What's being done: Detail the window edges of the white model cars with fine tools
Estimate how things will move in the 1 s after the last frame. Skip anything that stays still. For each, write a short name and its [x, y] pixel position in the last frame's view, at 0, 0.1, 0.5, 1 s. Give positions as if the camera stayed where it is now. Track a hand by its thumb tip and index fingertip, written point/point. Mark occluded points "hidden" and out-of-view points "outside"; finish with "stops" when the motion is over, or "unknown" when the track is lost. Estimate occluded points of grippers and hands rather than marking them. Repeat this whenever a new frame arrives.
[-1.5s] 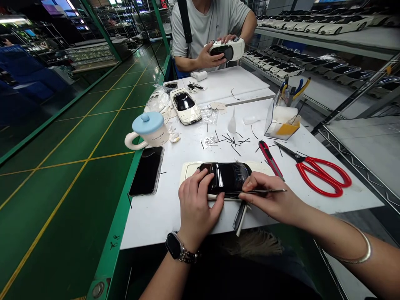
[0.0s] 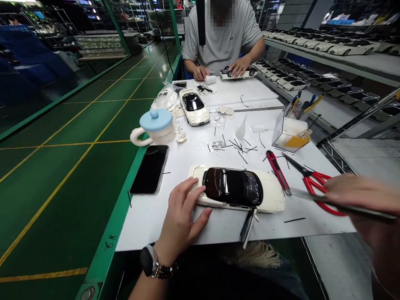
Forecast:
long thin metal detailing tool: hidden [324, 223] [277, 213] [274, 211]
left hand: [206, 207]/[206, 188] [203, 206]/[202, 187] [194, 205]/[192, 187] [195, 207]/[192, 187]

